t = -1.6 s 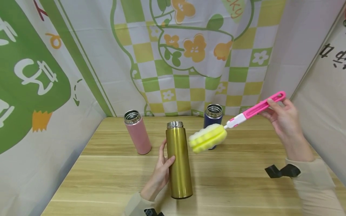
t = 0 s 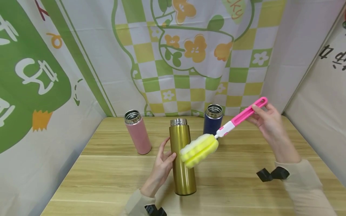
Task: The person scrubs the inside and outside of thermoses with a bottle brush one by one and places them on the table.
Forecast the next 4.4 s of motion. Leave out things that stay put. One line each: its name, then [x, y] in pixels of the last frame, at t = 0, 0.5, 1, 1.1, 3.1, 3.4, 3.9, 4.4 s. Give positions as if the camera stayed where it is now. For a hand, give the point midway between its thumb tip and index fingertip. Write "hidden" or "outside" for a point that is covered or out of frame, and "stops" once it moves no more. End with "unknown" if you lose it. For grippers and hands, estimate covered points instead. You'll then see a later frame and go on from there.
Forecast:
gold thermos: [182, 158] [181, 155] [181, 154] [182, 155] [175, 150] [167, 143] [161, 136] [164, 134]
bottle brush with pink handle and yellow sponge: [224, 130] [222, 143] [221, 152] [221, 149] hidden [241, 131] [238, 140] [231, 141]
left hand: [168, 144] [167, 142] [167, 142] [168, 142] [158, 139] [150, 133] [144, 128] [146, 127]
right hand: [247, 105] [240, 114] [236, 117] [236, 116] unknown

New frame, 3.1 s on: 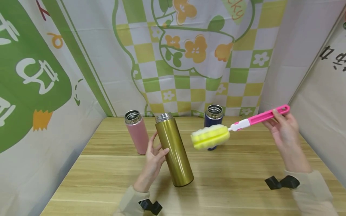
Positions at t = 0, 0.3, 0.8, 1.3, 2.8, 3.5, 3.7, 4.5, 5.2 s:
gold thermos: [175, 151] [167, 143] [162, 136] [164, 135] [164, 131] [165, 130] [169, 129] stops
bottle brush with pink handle and yellow sponge: hidden [241, 131] [238, 141] [231, 142] [225, 144] [245, 136] [249, 138] [257, 143] [256, 144]
left hand: [158, 139] [150, 133] [144, 128] [146, 127] [147, 126] [154, 126] [159, 125] [163, 125] [162, 127]

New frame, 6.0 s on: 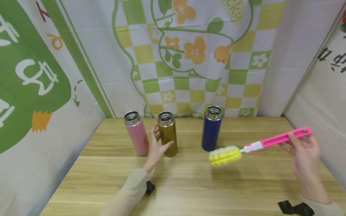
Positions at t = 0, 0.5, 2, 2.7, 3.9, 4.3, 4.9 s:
blue thermos: [211, 128] [211, 128] [212, 129] [212, 133] [201, 153] [198, 155] [198, 155]
bottle brush with pink handle and yellow sponge: [259, 145] [264, 146] [265, 147] [265, 145] hidden hidden [253, 102]
left hand: [160, 132] [163, 132] [204, 123] [205, 126] [193, 148] stops
right hand: [284, 131] [289, 131] [285, 128] [287, 125] unknown

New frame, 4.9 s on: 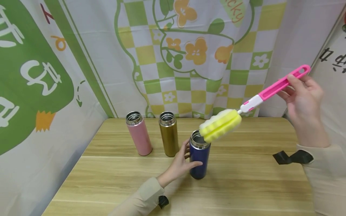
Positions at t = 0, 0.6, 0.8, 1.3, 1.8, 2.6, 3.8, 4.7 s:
bottle brush with pink handle and yellow sponge: [254, 102] [241, 93] [238, 91] [223, 92] [211, 100] [203, 111] [201, 137] [202, 139]
right hand: [282, 75] [265, 61] [257, 57] [231, 55] [213, 64] [197, 80] [194, 113] [198, 117]

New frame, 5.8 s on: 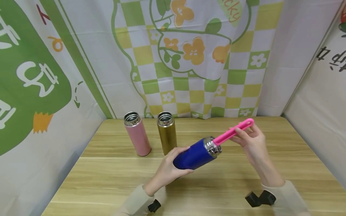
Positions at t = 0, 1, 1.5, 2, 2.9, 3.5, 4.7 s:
blue thermos: [192, 157] [183, 161] [182, 161] [181, 162] [180, 163] [179, 162] [185, 162]
bottle brush with pink handle and yellow sponge: [214, 143] [231, 143] [237, 142] [242, 141] [243, 139] [233, 141] [213, 149]
left hand: [186, 158] [179, 162] [178, 162] [177, 164] [176, 164] [176, 163] [180, 164]
right hand: [231, 126] [255, 127] [263, 126] [267, 125] [268, 123] [258, 125] [230, 135]

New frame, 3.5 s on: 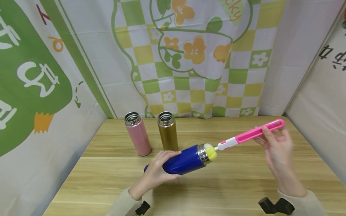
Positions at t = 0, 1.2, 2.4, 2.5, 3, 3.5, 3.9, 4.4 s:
blue thermos: [180, 162] [186, 162] [183, 164] [183, 164] [180, 164] [193, 162] [190, 160] [189, 160]
bottle brush with pink handle and yellow sponge: [234, 141] [213, 149] [229, 143] [230, 143] [235, 142] [224, 145] [215, 147] [218, 146]
left hand: [176, 164] [181, 165] [177, 166] [177, 166] [175, 167] [184, 164] stops
right hand: [259, 125] [231, 135] [252, 126] [253, 126] [260, 125] unknown

